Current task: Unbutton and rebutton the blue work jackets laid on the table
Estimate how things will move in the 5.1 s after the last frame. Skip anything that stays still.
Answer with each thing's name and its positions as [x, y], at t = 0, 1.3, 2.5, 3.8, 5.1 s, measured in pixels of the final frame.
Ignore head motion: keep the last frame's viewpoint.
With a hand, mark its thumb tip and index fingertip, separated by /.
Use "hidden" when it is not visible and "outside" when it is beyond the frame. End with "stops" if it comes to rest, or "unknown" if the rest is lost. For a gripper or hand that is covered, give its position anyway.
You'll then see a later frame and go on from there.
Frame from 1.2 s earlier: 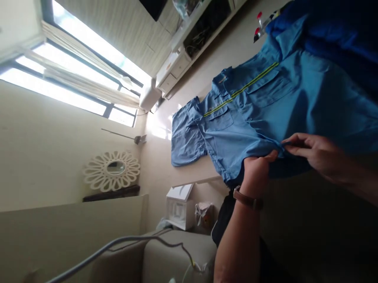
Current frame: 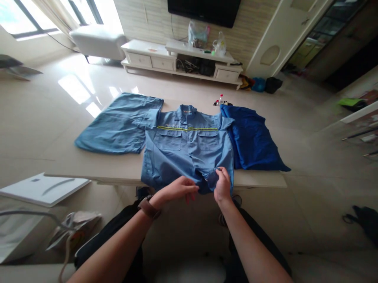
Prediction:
light blue work jacket with yellow stripe: [187, 148] [188, 151] [188, 152] [188, 153] [188, 159]
left hand: [201, 190]/[194, 196] [193, 174]/[196, 172] [192, 175]/[198, 174] [191, 182]/[191, 184] [192, 176]/[194, 173]
right hand: [217, 170]/[218, 172] [198, 173]/[198, 171] [200, 171]/[199, 175] [208, 173]/[210, 170] [195, 176]/[197, 175]

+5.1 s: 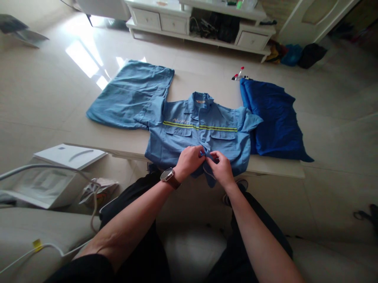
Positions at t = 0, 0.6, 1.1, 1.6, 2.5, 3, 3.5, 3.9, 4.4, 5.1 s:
light blue work jacket with yellow stripe: [200, 138] [200, 138] [199, 138] [197, 145] [198, 147] [198, 152] [196, 157] [197, 158] [199, 158] [197, 165]
left hand: [202, 156]/[204, 154] [203, 155]/[208, 154] [199, 162]/[202, 160] [197, 154]/[195, 150] [194, 158]/[196, 159] [193, 173]/[195, 172] [201, 160]/[199, 154] [200, 155]/[205, 154] [200, 162]/[204, 159] [164, 149]/[164, 149]
right hand: [206, 157]/[208, 156] [211, 155]/[210, 155] [214, 155]/[214, 158] [221, 159]/[220, 158] [211, 155]/[214, 150] [204, 162]/[203, 161] [211, 160]/[211, 160] [207, 158]/[209, 157] [213, 153]/[214, 155] [235, 161]/[234, 159]

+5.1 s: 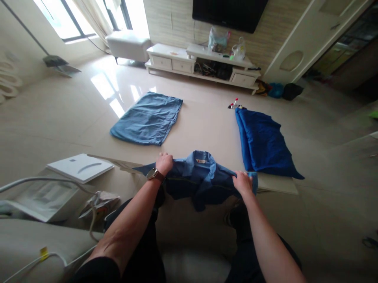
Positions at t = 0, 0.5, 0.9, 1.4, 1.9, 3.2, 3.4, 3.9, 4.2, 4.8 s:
light blue work jacket with yellow stripe: [201, 179] [211, 161] [206, 144] [200, 146] [202, 147] [202, 145] stops
left hand: [172, 163]/[172, 164] [173, 103]/[172, 105] [192, 123]/[183, 111] [178, 176]/[185, 163] [188, 176]/[195, 171] [192, 179]/[198, 173] [193, 182]/[197, 175] [195, 172]/[195, 175] [195, 162]/[197, 163] [203, 173]/[202, 167]
right hand: [234, 176]/[233, 174] [272, 124]/[273, 132] [238, 130]/[239, 129] [221, 192]/[210, 175] [222, 182]/[218, 179] [215, 174]/[213, 175] [214, 174]/[213, 175] [216, 171]/[215, 174] [216, 170]/[214, 172] [213, 170]/[211, 171]

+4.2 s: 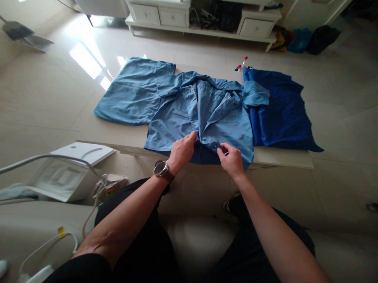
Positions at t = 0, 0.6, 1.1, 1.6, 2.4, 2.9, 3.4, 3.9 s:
left hand: [194, 140]/[196, 141] [204, 152]/[202, 145] [204, 154]/[205, 145] [204, 154]/[206, 145] [206, 152]/[203, 155] [210, 150]/[204, 155] stops
right hand: [218, 148]/[216, 150] [215, 149]/[212, 150] [211, 152]/[208, 154] [211, 150]/[208, 153] [212, 150]/[213, 152] [210, 152]/[211, 155] stops

